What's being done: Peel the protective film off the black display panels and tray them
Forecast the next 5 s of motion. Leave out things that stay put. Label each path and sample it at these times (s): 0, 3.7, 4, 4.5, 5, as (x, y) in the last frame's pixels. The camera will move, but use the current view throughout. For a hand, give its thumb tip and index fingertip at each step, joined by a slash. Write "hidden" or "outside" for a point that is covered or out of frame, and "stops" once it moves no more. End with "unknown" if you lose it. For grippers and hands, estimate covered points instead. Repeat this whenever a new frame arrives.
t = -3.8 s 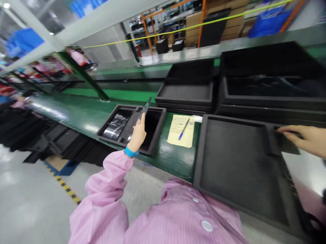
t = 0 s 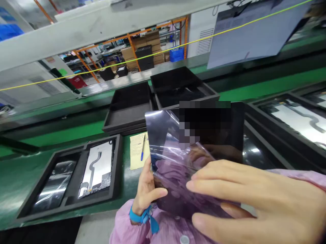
black display panel: (97, 168) (83, 172) (79, 150) (93, 121) (90, 120)
black display panel: (199, 156) (44, 173) (51, 151) (70, 125) (68, 125)
black foam two-slot tray: (72, 178) (65, 175) (66, 152) (81, 125) (79, 124)
blue pen: (143, 147) (147, 139) (146, 144) (149, 146) (149, 147)
left hand: (166, 187)/(152, 153) (91, 207)/(88, 209) (87, 173)/(81, 177) (104, 132)/(100, 131) (105, 130)/(99, 128)
right hand: (215, 219)/(190, 217) (136, 149)/(138, 149) (139, 153)/(139, 153) (136, 153)/(139, 152) (135, 152)/(138, 152)

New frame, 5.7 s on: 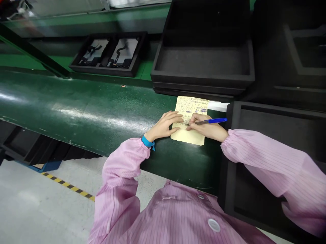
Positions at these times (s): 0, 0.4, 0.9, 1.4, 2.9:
blue pen: (208, 122) (208, 123) (195, 124) stops
left hand: (180, 128)/(182, 123) (180, 130)/(182, 123) (181, 129)/(184, 123) (186, 133)/(184, 124) (185, 133)/(183, 125)
right hand: (189, 126)/(192, 126) (195, 118)/(192, 117) (226, 134)/(212, 127) (189, 121)/(189, 121) (201, 114)/(192, 111)

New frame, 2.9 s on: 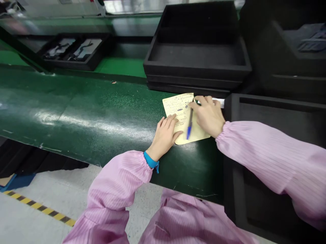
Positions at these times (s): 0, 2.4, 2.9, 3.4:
yellow note paper: (185, 119) outside stops

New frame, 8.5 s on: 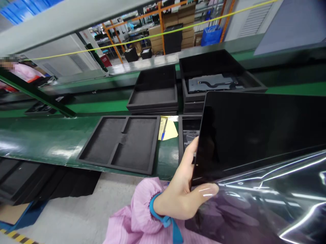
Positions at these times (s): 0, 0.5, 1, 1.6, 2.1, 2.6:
black display panel: (260, 163) (256, 163) (218, 170) (215, 168) (222, 159) (238, 150)
clear protective film: hidden hidden (235, 180) (201, 129) (201, 113) (204, 104)
left hand: (224, 188)/(203, 133) (207, 180)/(193, 136) (185, 165)/(173, 137) (180, 128)/(180, 122) unknown

